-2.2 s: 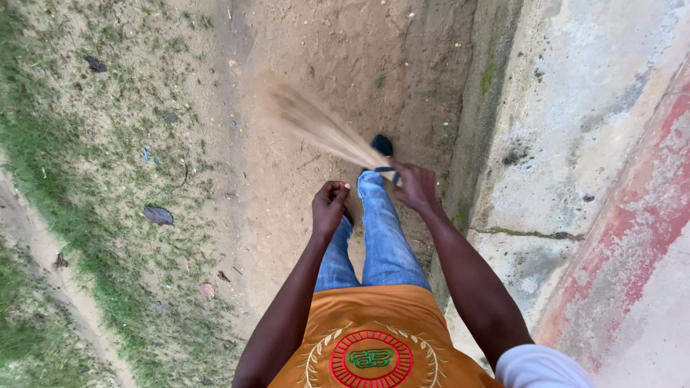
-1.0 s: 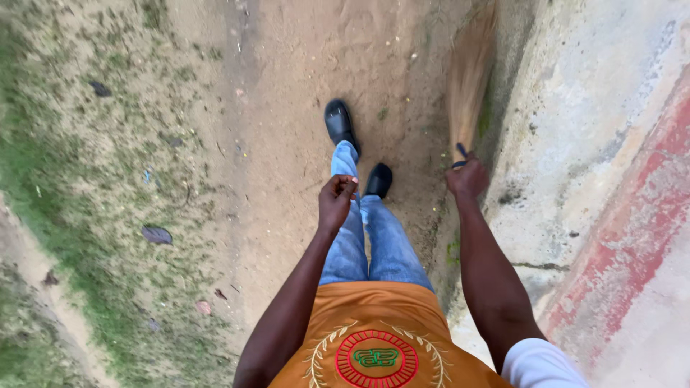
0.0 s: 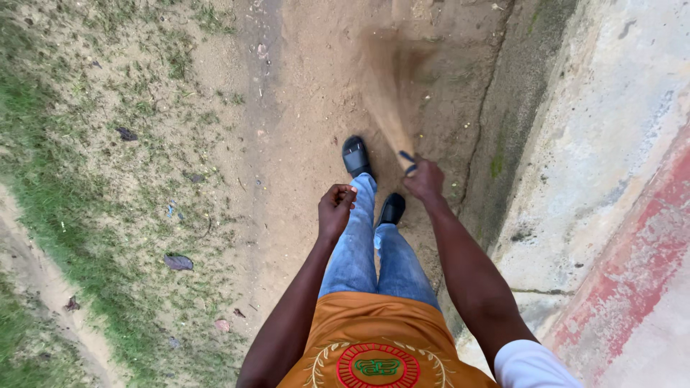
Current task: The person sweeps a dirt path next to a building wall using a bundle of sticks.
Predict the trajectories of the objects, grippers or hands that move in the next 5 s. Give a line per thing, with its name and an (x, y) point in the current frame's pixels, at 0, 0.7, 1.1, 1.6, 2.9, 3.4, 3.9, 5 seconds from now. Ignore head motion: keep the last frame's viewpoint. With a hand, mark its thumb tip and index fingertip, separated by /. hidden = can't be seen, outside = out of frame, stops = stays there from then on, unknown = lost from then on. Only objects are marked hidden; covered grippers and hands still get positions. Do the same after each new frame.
bundled stick broom: (390, 108) (463, 66) (329, 99) (488, 9) outside outside outside outside
left hand: (354, 189)/(353, 191) (356, 174)/(355, 176) (364, 141)/(364, 144) (402, 111)/(400, 116) (411, 23)/(408, 29) outside outside outside
right hand: (407, 179)/(412, 159) (451, 141)/(461, 124) (418, 145)/(406, 118) (483, 94)/(491, 81) (465, 34)/outside outside outside outside

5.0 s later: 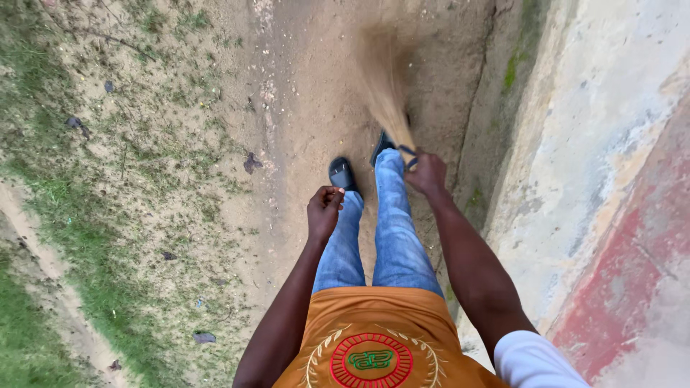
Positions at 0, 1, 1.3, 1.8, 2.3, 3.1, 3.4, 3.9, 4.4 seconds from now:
bundled stick broom: (388, 99) (341, 83) (480, 11) (330, 8) outside outside outside outside outside
left hand: (341, 191)/(341, 193) (379, 130)/(376, 134) (388, 116)/(386, 119) (367, 66)/(366, 72) (335, 31)/(335, 38) outside outside outside outside
right hand: (409, 166)/(415, 152) (427, 141)/(414, 111) (480, 113)/(499, 87) (435, 72)/(421, 36) (433, 40)/(445, 22) outside outside outside outside

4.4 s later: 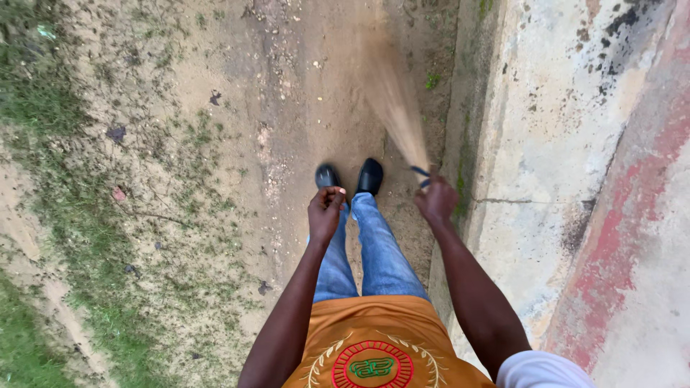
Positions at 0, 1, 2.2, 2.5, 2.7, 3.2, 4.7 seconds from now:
bundled stick broom: (399, 111) (433, 47) (286, 39) (319, 85) (322, 123) (348, 177) (368, 197)
left hand: (342, 192)/(342, 192) (302, 133)/(303, 136) (328, 57)/(344, 64) (361, 90)/(375, 98) (366, 109)/(379, 120) (391, 158)/(409, 170) (394, 190)/(413, 198)
right hand: (420, 194)/(427, 165) (417, 130)/(430, 116) (297, 73)/(311, 40) (345, 172)/(368, 137) (369, 229)/(374, 185) (396, 282)/(400, 242) outside/(412, 330)

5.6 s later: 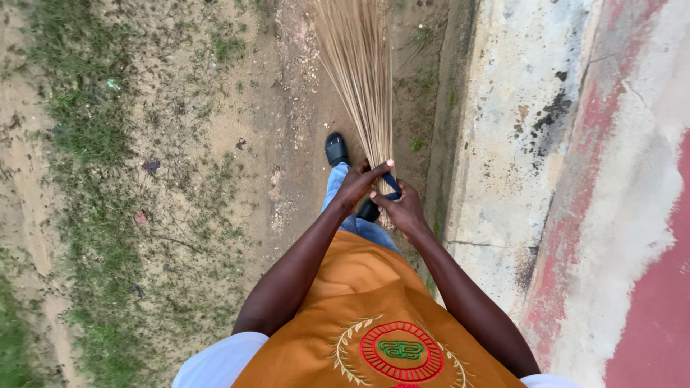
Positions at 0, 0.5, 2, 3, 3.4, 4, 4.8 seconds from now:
bundled stick broom: (367, 97) (417, 104) (389, 34) outside outside outside outside
left hand: (387, 165)/(382, 171) (337, 138)/(332, 150) (325, 109)/(324, 119) (354, 52)/(353, 64) (351, 13)/(349, 26) outside outside
right hand: (375, 197)/(383, 191) (401, 153)/(419, 145) (391, 97)/(398, 93) (403, 50)/(405, 47) (383, 32)/(381, 17) outside outside

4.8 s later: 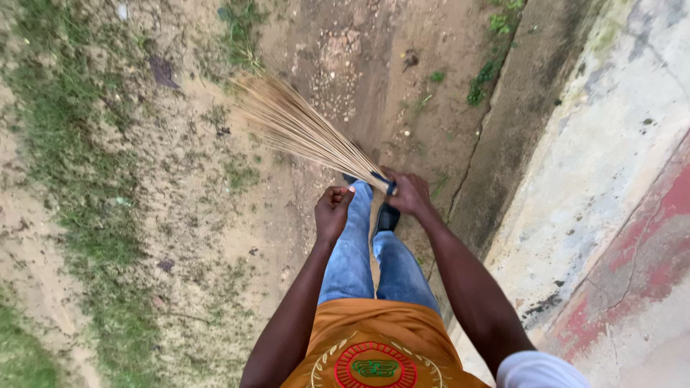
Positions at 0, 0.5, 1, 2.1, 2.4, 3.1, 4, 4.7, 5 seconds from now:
bundled stick broom: (315, 137) (383, 87) (459, 53) outside outside outside outside outside outside
left hand: (352, 190)/(348, 193) (344, 179)/(340, 183) (349, 169)/(345, 174) (396, 80)/(392, 90) (413, 35)/(406, 48) outside outside outside outside
right hand: (389, 198)/(385, 168) (389, 159)/(399, 134) (440, 138)/(457, 118) (445, 55)/(451, 21) (472, 50)/(479, 11) outside outside outside outside

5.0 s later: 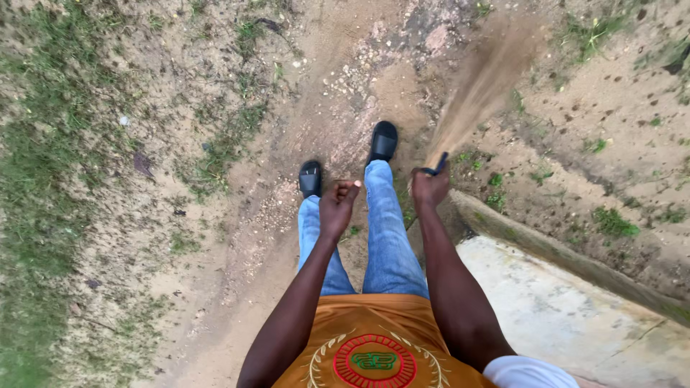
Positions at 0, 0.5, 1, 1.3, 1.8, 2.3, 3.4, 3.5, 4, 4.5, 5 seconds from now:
bundled stick broom: (469, 99) (388, 64) (351, 46) (326, 12) (195, 25) (109, 98) (469, 247) (490, 249) (480, 237) (473, 185) (444, 194)
left hand: (357, 185)/(353, 188) (390, 163)/(382, 165) (351, 152)/(346, 156) (295, 141)/(296, 146) (275, 148)/(281, 153) (215, 90)/(230, 84) (445, 144)/(429, 127) (454, 147)/(445, 122) (405, 122)/(418, 99) (448, 100)/(436, 86) (489, 42)/(497, 25)
right hand: (415, 167)/(436, 154) (414, 158)/(426, 123) (371, 132)/(377, 101) (343, 115)/(360, 79) (287, 111)/(278, 90) (241, 111)/(208, 90) (624, 291)/(561, 266) (638, 285)/(568, 259) outside/(631, 267) (507, 97)/(426, 131) outside/(538, 9)

